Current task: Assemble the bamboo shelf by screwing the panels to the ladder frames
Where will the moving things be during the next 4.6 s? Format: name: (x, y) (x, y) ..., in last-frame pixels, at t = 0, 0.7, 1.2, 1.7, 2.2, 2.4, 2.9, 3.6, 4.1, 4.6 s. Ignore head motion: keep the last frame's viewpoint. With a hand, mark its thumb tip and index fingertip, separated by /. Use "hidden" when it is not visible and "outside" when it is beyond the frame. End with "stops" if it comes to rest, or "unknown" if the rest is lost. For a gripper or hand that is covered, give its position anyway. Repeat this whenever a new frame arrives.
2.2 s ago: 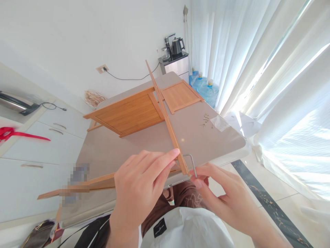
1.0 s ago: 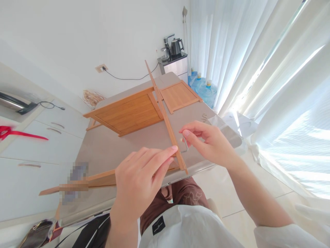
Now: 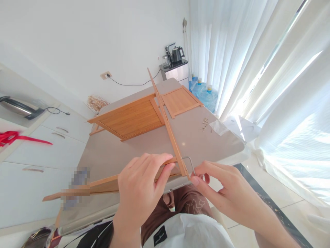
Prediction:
silver L-shaped hex key: (191, 163) (195, 162) (190, 154) (186, 153) (188, 156) (192, 163) (189, 158) (186, 156) (193, 168) (187, 151)
left hand: (168, 162)/(170, 160) (169, 162)/(171, 159) (169, 163)/(171, 160) (168, 163)/(173, 159) (168, 163)/(172, 158) (168, 162)/(173, 158) (169, 163)/(175, 157) stops
right hand: (196, 178)/(198, 186) (197, 174)/(199, 180) (179, 133)/(202, 151) (174, 131)/(186, 146) (190, 162)/(184, 159) (191, 176)/(190, 179) (185, 157)/(201, 166) (188, 150)/(187, 160) (196, 189)/(200, 193) (179, 134)/(182, 136)

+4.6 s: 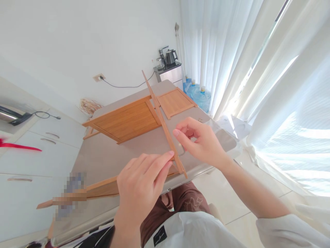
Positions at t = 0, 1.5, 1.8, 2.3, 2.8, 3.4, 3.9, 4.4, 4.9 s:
silver L-shaped hex key: (183, 149) (184, 150) (183, 150) (189, 165) (187, 156) (182, 148) (184, 155) (190, 163) (183, 147)
right hand: (175, 133)/(178, 136) (175, 137)/(175, 135) (182, 143)/(178, 148) (188, 179)/(194, 184) (186, 163)/(195, 159) (179, 141)/(173, 135) (185, 160)/(180, 159) (190, 184)/(193, 178) (174, 133)/(177, 136)

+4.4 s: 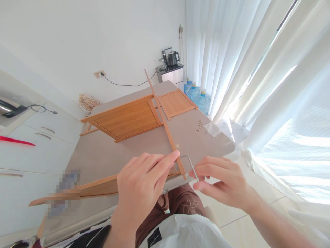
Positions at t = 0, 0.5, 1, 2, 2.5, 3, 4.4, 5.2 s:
silver L-shaped hex key: (192, 165) (185, 148) (189, 162) (185, 152) (192, 165) (186, 150) (183, 153) (187, 149)
right hand: (192, 186)/(195, 180) (177, 134)/(180, 137) (196, 177)/(192, 181) (186, 148)/(185, 154) (189, 182)/(200, 178) (183, 136)/(181, 148) (187, 152)/(183, 158) (175, 132)/(179, 137)

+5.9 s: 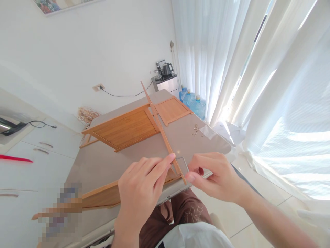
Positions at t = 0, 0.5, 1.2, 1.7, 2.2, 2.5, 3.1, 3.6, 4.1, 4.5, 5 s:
silver L-shaped hex key: (185, 163) (180, 154) (186, 164) (181, 154) (186, 165) (185, 158) (180, 156) (186, 161) (180, 153) (186, 164) (181, 153)
right hand: (184, 174)/(195, 179) (176, 146)/(181, 156) (185, 177)/(195, 177) (173, 139)/(175, 147) (188, 181)/(189, 184) (185, 162)/(193, 164) (183, 154)/(179, 156) (186, 168)/(197, 173) (177, 142)/(177, 150) (189, 179)/(187, 180) (173, 139)/(175, 143)

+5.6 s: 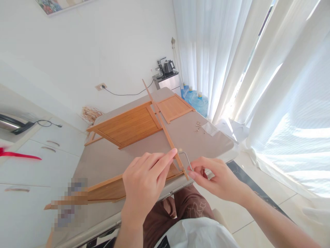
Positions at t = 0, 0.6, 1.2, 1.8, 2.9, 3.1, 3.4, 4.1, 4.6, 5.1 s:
silver L-shaped hex key: (187, 158) (182, 149) (188, 160) (183, 149) (182, 148) (183, 150) (188, 160) (183, 148) (183, 152) (188, 159)
right hand: (191, 173)/(192, 174) (176, 135)/(176, 141) (191, 176)/(198, 180) (183, 143)/(181, 147) (180, 137)/(181, 143) (186, 152)/(182, 154) (191, 175)/(197, 178) (178, 134)/(181, 142) (186, 155)/(188, 161) (190, 173)/(202, 180)

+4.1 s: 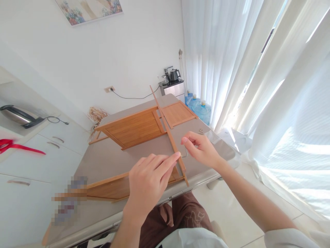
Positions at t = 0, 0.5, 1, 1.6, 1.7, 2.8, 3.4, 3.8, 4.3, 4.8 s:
silver L-shaped hex key: (186, 152) (186, 156) (190, 162) (186, 154) (185, 154) (185, 150) (188, 158) (191, 164) (185, 152) (185, 157)
partly assembled bamboo shelf: (168, 131) (168, 130) (167, 130) (166, 130) (166, 130) (164, 131) (160, 132) (162, 133) (165, 131) (167, 131)
right hand: (182, 139)/(184, 146) (188, 159)/(190, 165) (192, 176)/(203, 183) (180, 140)/(182, 147) (184, 144)/(183, 151) (180, 135)/(183, 143) (187, 164)/(189, 166) (191, 176)/(199, 179) (178, 138)/(180, 143) (189, 159)/(185, 165)

